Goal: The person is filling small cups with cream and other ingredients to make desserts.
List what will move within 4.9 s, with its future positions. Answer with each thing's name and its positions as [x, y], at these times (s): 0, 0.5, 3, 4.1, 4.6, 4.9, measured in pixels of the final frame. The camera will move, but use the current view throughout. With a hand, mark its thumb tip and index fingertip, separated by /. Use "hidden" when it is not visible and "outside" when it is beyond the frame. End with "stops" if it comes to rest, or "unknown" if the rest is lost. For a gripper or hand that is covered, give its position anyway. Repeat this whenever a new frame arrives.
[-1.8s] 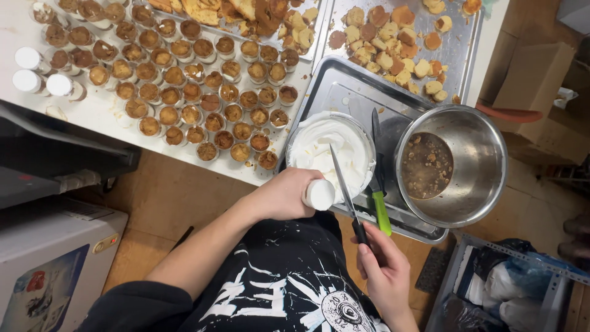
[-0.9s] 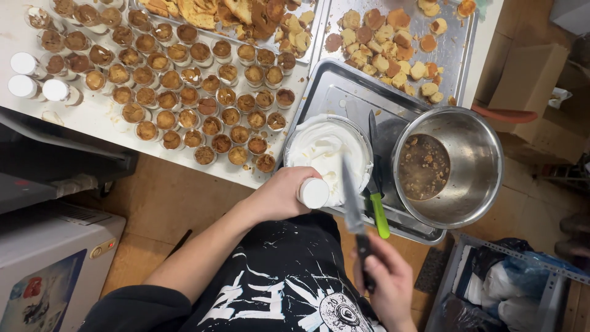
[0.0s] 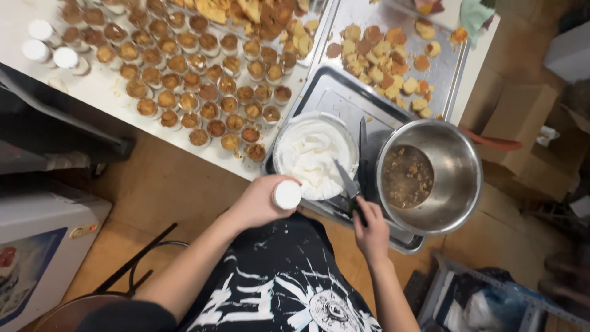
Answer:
black-handled knife: [352, 192] [367, 227] [366, 172] [339, 196] [328, 194] [345, 189]
small clear dessert cup: [287, 195] [297, 207] [86, 87] stops
small clear dessert cup: [147, 107] [147, 107] [147, 107] [119, 144] [204, 193] [252, 179]
left hand: [293, 209]/[298, 186] [301, 218]/[301, 195] [138, 109]/[98, 92] [144, 148]/[119, 138] [222, 196]/[198, 186] [264, 187]/[248, 169]
right hand: [355, 214]/[360, 198] [370, 248]/[375, 233] [368, 195]/[359, 194] [356, 215]/[358, 208] [340, 199]/[332, 198] [362, 208]/[352, 200]

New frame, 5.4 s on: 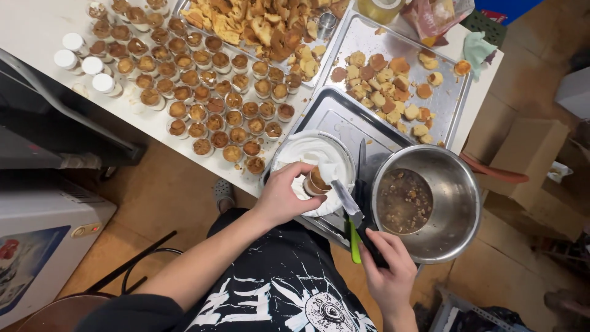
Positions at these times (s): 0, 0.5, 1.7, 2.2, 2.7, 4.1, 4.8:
black-handled knife: [356, 217] [368, 234] [370, 238] [385, 243] [370, 235] [333, 230] [340, 225]
small clear dessert cup: [316, 183] [305, 177] [310, 199] [294, 187] [269, 172] [268, 175] [274, 175]
left hand: [323, 199]/[316, 170] [313, 192]/[307, 164] [303, 220]/[323, 187] [291, 208]/[306, 175] [275, 186]/[269, 159] [274, 190]/[266, 162] [279, 190]/[267, 165]
right hand: [361, 245]/[371, 229] [382, 265]/[386, 248] [402, 264]/[392, 243] [415, 260]/[397, 251] [384, 252]/[382, 234] [350, 240]/[343, 230] [352, 235]/[349, 221]

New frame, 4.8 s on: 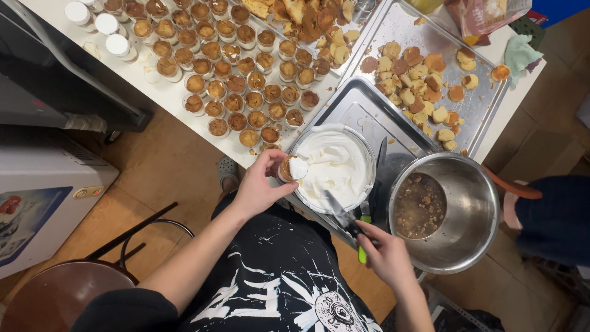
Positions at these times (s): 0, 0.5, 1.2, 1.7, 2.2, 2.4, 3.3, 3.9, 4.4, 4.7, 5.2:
black-handled knife: [350, 226] [350, 222] [369, 228] [378, 236] [397, 247] [399, 248] [404, 253] [413, 257] [401, 242] [385, 258] [390, 237]
small clear dessert cup: [292, 169] [287, 167] [320, 184] [319, 185] [325, 196] [329, 199] [330, 199] [319, 180] [319, 178] [325, 194] [328, 202]
left hand: [296, 185]/[287, 157] [292, 181]/[284, 155] [336, 206]/[337, 173] [328, 204]/[342, 159] [322, 218]/[352, 164] [329, 215]/[350, 158] [329, 219]/[351, 160] [326, 201]/[335, 151] [330, 202]/[342, 159] [328, 229]/[355, 190] [325, 234]/[356, 195]
right hand: [361, 238]/[359, 223] [364, 236]/[356, 223] [370, 256]/[381, 238] [388, 266]/[393, 248] [415, 277]/[416, 260] [418, 278]/[418, 262] [423, 286]/[422, 265] [430, 285]/[433, 270] [411, 275]/[420, 255] [407, 284]/[410, 266] [413, 269]/[418, 249]

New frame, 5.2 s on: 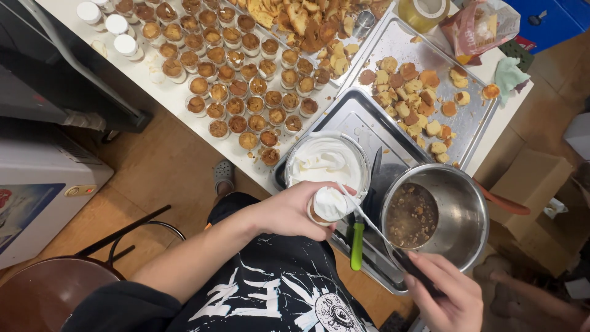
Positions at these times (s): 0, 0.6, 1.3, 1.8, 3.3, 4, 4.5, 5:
black-handled knife: [387, 243] [371, 265] [381, 245] [370, 250] [365, 235] [343, 244] [364, 228] [350, 228]
small clear dessert cup: [328, 205] [321, 205] [316, 192] [325, 188] [320, 188] [323, 184] [313, 187] [319, 200]
left hand: [324, 236]/[356, 199] [322, 230]/[353, 183] [319, 211]/[331, 159] [323, 206]/[314, 151] [321, 204]/[326, 154] [317, 197]/[322, 165] [322, 206]/[319, 178] [332, 225]/[339, 189]
right hand: [408, 275]/[414, 254] [404, 291]/[389, 274] [395, 279]/[400, 257] [377, 278]/[382, 256] [373, 272]/[379, 250] [352, 270]/[358, 248] [376, 270]/[380, 248] [361, 261]/[369, 243]

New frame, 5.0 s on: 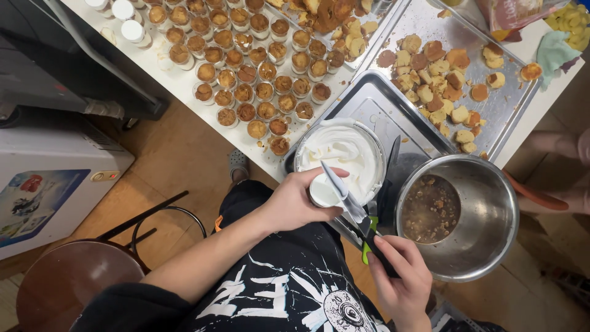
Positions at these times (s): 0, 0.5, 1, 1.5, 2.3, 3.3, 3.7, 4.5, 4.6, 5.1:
black-handled knife: [360, 219] [382, 235] [365, 239] [368, 229] [360, 230] [374, 221] [360, 212] [334, 215] [360, 216] [373, 214]
small clear dessert cup: [325, 190] [319, 182] [328, 198] [335, 202] [335, 186] [323, 175] [332, 180] [333, 172] [333, 178] [324, 183]
left hand: [339, 216]/[348, 179] [335, 209]/[338, 182] [326, 224]/[333, 196] [334, 225]/[348, 199] [336, 203]/[338, 158] [327, 194]/[337, 150] [331, 191]/[331, 137] [332, 182]/[322, 127] [334, 194]/[334, 141] [342, 207]/[338, 161]
right hand: [370, 254]/[378, 236] [397, 275]/[406, 259] [390, 274]/[390, 251] [383, 266]/[390, 247] [373, 264]/[379, 245] [382, 262]/[390, 242] [365, 250]/[370, 229] [346, 263]/[348, 238] [367, 259]/[363, 233] [392, 253]/[388, 228]

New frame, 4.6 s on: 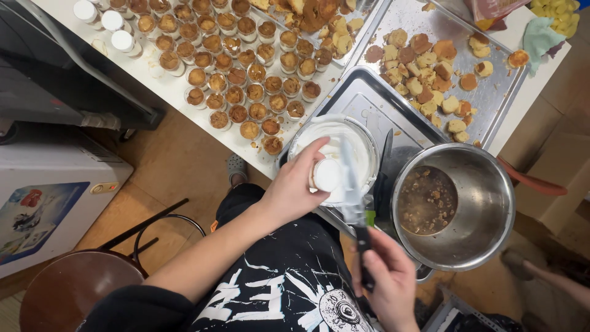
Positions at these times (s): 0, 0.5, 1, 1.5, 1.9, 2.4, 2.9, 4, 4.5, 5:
black-handled knife: [356, 212] [369, 210] [353, 218] [369, 217] [351, 200] [381, 261] [356, 213] [374, 207] [367, 216] [356, 214]
small clear dessert cup: [326, 175] [317, 181] [323, 190] [323, 189] [294, 175] [308, 180] [336, 180] [333, 184] [332, 187] [332, 192]
left hand: [328, 192]/[325, 138] [336, 204]/[330, 158] [323, 209]/[339, 179] [329, 207]/[342, 167] [308, 186]/[307, 152] [322, 195]/[308, 168] [336, 195]/[330, 142] [349, 201]/[330, 150] [342, 199]/[331, 168] [341, 206]/[343, 170]
right hand: [364, 255]/[360, 230] [389, 248]/[384, 223] [369, 251]/[373, 228] [384, 254]/[375, 230] [352, 230]/[359, 216] [379, 293]/[388, 278] [367, 249]/[364, 227] [385, 238]/[374, 219] [379, 248]/[371, 228] [370, 248]/[361, 227]

